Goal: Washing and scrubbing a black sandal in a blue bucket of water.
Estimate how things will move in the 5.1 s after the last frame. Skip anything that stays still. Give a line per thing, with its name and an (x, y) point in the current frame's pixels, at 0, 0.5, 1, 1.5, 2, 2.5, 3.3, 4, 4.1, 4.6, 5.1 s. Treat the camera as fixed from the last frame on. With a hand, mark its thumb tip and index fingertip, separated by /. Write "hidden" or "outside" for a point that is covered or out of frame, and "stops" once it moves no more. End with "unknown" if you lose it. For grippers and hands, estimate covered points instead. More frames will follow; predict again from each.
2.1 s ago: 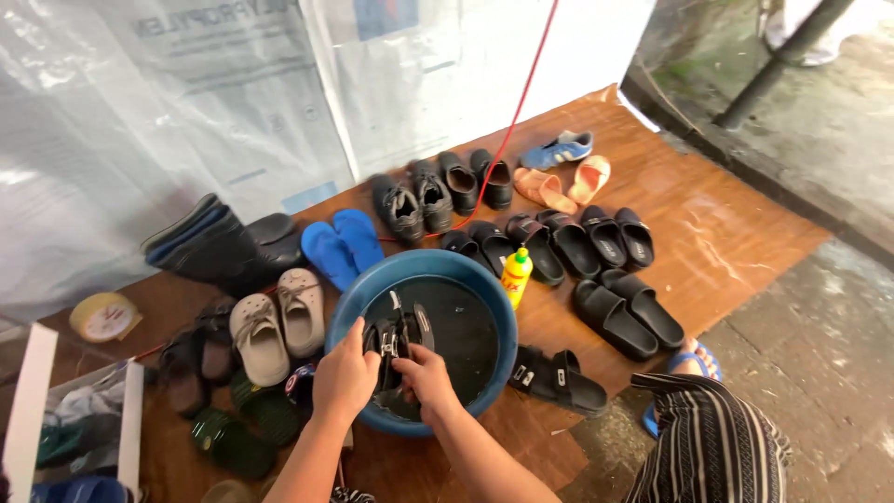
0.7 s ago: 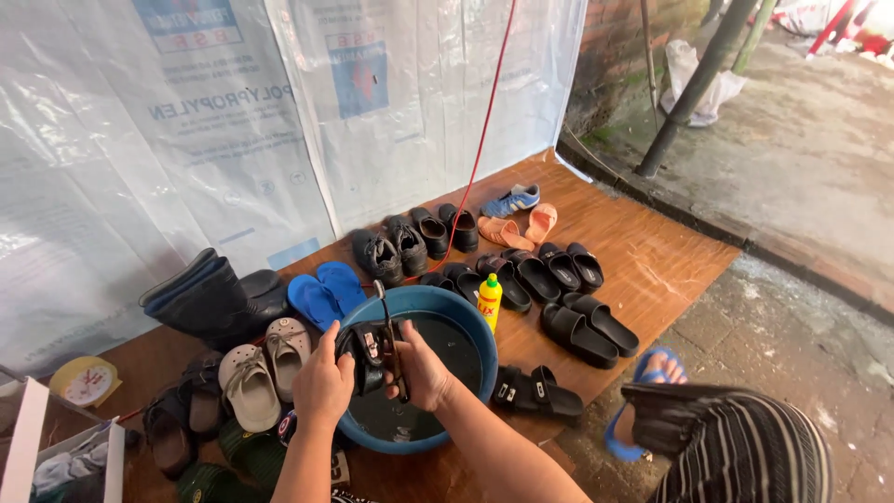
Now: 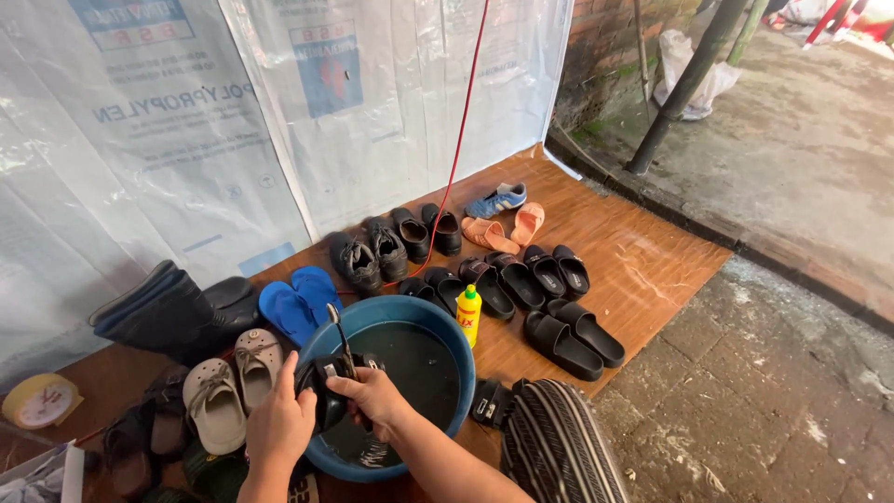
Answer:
black sandal with buckled straps: (335, 386) (330, 388) (346, 360) (350, 355) (368, 356) (374, 356) (372, 353) (360, 355) (358, 354) (372, 351) (384, 363)
black toothbrush: (346, 355) (348, 342) (353, 334) (377, 325) (389, 312) (396, 315) (397, 314) (369, 320) (366, 319) (355, 328) (339, 343)
left hand: (306, 396)/(291, 359) (269, 372)/(240, 369) (326, 366)/(303, 360) (295, 413)/(285, 426) (373, 460)/(377, 426) (392, 458)/(386, 451) (346, 420)/(328, 398) (337, 361)/(322, 350) (347, 365)/(332, 359) (353, 355)/(348, 363) (335, 351)/(343, 373)
right hand: (335, 382)/(339, 391) (335, 370)/(342, 376) (340, 365)/(339, 361) (353, 345)/(364, 349) (378, 348)/(379, 349) (383, 346)/(383, 345) (382, 341)/(383, 341) (363, 352)/(359, 347) (359, 354)/(356, 352) (349, 358)/(350, 357) (335, 375)/(347, 379)

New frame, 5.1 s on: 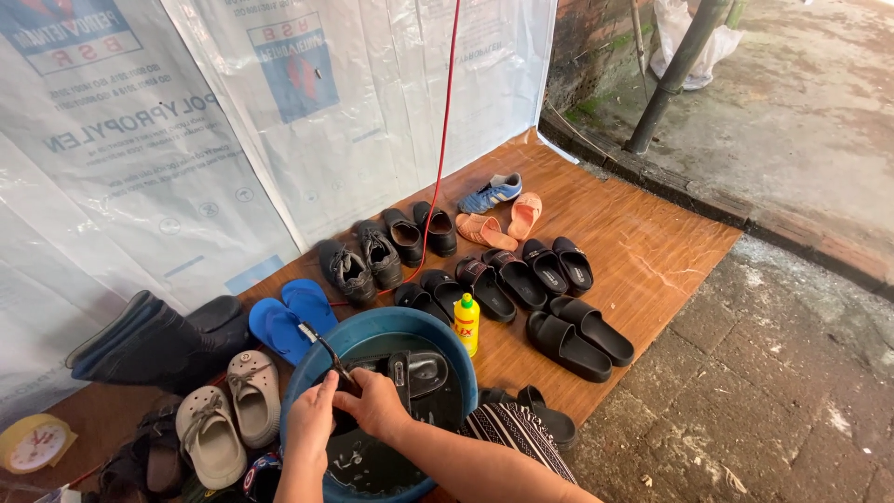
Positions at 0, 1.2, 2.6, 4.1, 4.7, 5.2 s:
black sandal with buckled straps: (384, 380) (386, 409) (354, 414) (363, 417) (366, 423) (351, 391)
black toothbrush: (335, 363) hidden (381, 344) (360, 366) (359, 377) (354, 368)
left hand: (331, 372)/(343, 393) (357, 390)/(349, 374) (327, 388)/(317, 375) (336, 390)/(326, 378) (315, 373)/(321, 389) (303, 367)/(313, 382)
right hand: (333, 398)/(347, 401) (352, 350)/(365, 345) (398, 349)/(394, 344) (385, 370)/(371, 361) (378, 380)/(363, 368) (380, 367)/(364, 360)

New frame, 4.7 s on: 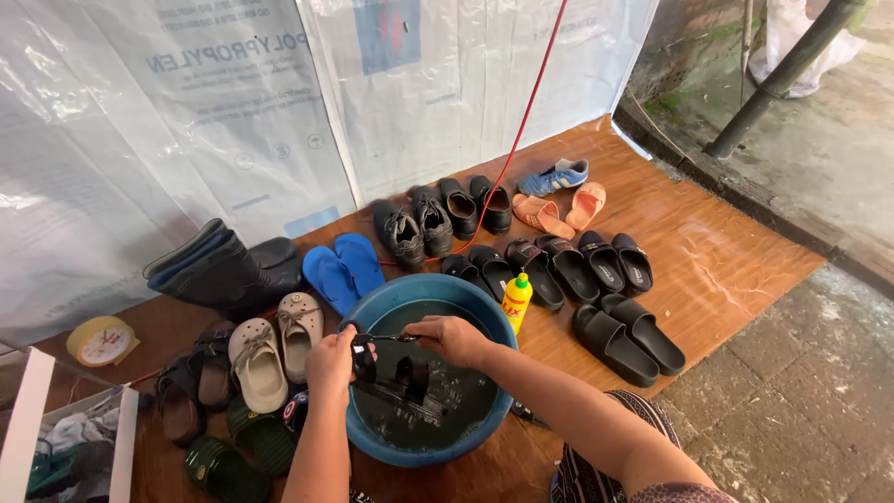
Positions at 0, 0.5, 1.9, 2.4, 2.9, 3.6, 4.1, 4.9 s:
black sandal with buckled straps: (398, 381) (389, 349) (383, 356) (380, 361) (376, 362) (355, 354) (361, 347) (372, 341)
black toothbrush: (398, 337) (395, 327) (405, 341) (430, 311) (429, 362) (372, 357) (366, 361) (359, 372)
left hand: (357, 325)/(359, 341) (347, 317)/(354, 333) (354, 310)/(361, 326) (339, 313)/(347, 326) (343, 319)/(342, 335) (336, 316)/(336, 318) (330, 323)/(342, 310) (311, 321)/(331, 312)
right hand: (416, 344)/(403, 329) (420, 332)/(405, 321) (424, 330)/(408, 327) (453, 320)/(443, 312) (443, 362)/(438, 358) (386, 382)/(381, 362) (378, 391)/(377, 368) (372, 396)/(372, 374)

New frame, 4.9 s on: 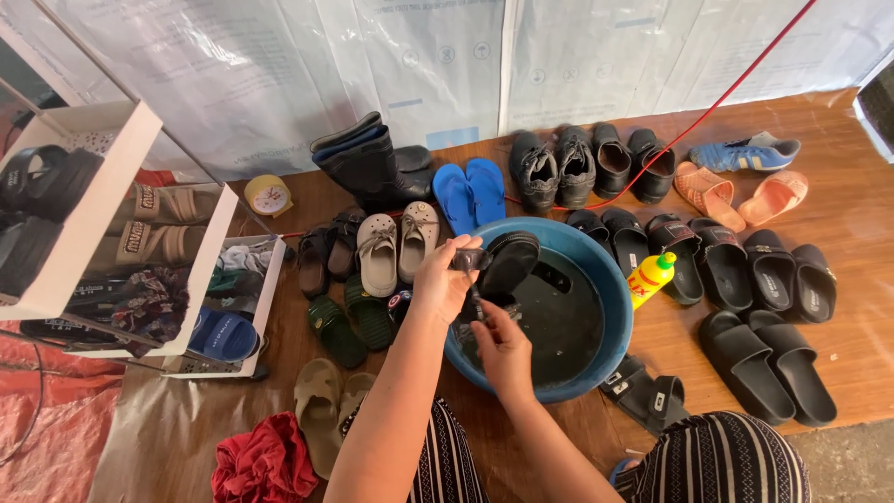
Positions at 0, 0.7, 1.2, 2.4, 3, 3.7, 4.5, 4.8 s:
black sandal with buckled straps: (497, 275) (493, 281) (476, 267) (496, 268) (492, 278) (522, 304) (490, 306) (486, 282)
black toothbrush: (475, 299) (499, 294) (499, 284) (504, 285) (573, 279) (591, 246) (509, 271) (491, 284)
left hand: (449, 236)/(467, 234) (444, 236)/(462, 236) (435, 233)/(454, 229) (449, 231)/(470, 227) (445, 233)/(466, 232) (476, 276)/(460, 228) (486, 253)/(482, 257) (459, 243)/(463, 246)
right hand: (481, 325)/(486, 305) (498, 320)/(501, 307) (498, 318)/(501, 303) (511, 315)/(510, 297) (545, 296)/(575, 293) (551, 269)/(554, 271) (514, 309)/(520, 275) (501, 328)/(500, 291)

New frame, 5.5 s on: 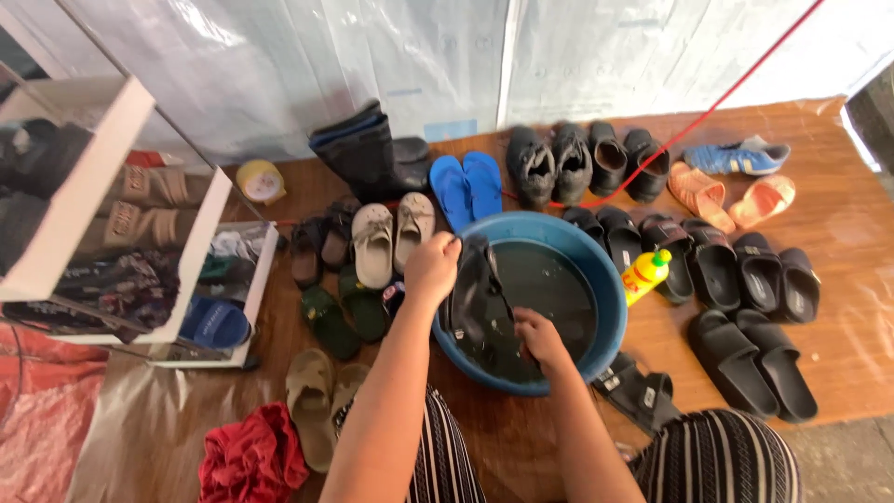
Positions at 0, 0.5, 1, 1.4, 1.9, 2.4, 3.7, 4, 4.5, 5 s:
black sandal with buckled straps: (469, 293) (462, 288) (464, 299) (470, 282) (476, 288) (477, 292) (523, 288) (487, 245) (473, 238) (448, 228)
black toothbrush: (507, 305) (532, 311) (535, 317) (470, 289) (486, 285) (521, 276) (550, 268) (601, 258) (514, 337) (545, 260)
left hand: (457, 243)/(455, 246) (444, 241)/(443, 247) (438, 239)/(435, 241) (451, 240)/(452, 243) (451, 238)/(449, 240) (459, 242)/(459, 240) (519, 256)/(528, 262) (486, 244)/(491, 231) (491, 256)/(495, 237) (481, 261)/(488, 247)
right hand: (519, 325)/(516, 310) (539, 330)/(533, 317) (541, 338)/(539, 323) (480, 323)/(477, 298) (497, 323)/(494, 299) (502, 307)/(515, 293) (528, 307)/(523, 293) (576, 286)/(569, 277) (535, 352)/(534, 347) (553, 291)/(552, 272)

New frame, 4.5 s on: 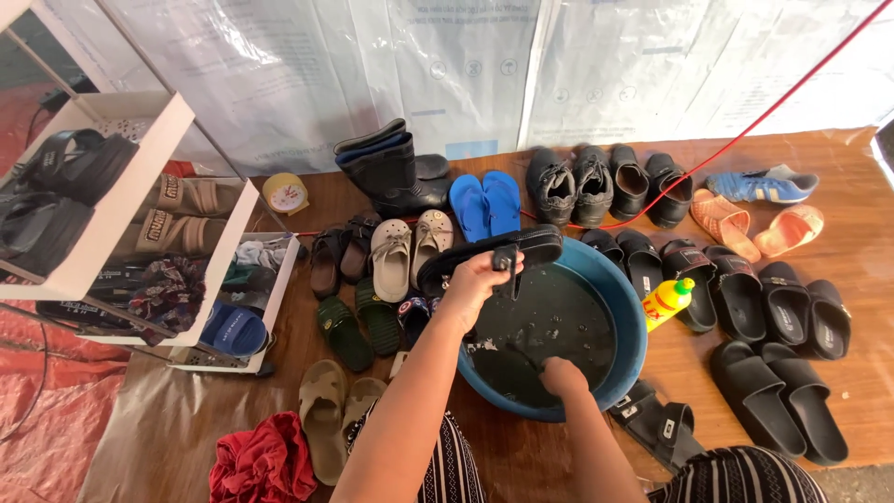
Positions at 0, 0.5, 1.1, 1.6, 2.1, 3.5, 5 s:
black sandal with buckled straps: (492, 257) (466, 246) (480, 260) (484, 258) (509, 289) (503, 272) (519, 336)
black toothbrush: (527, 358) (563, 283) (547, 287) (552, 286) (552, 300) (542, 294) (529, 275)
left hand: (509, 276)/(513, 257) (498, 280)/(506, 266) (499, 298)/(491, 300) (507, 290)/(500, 291) (534, 296)/(532, 285) (491, 251)/(491, 256) (541, 320)/(530, 322)
right hand: (547, 374)/(547, 369) (571, 314)/(571, 295) (556, 317)/(554, 299) (562, 316)/(560, 305) (556, 318)/(556, 301) (546, 326)/(546, 314) (533, 309)/(532, 298)

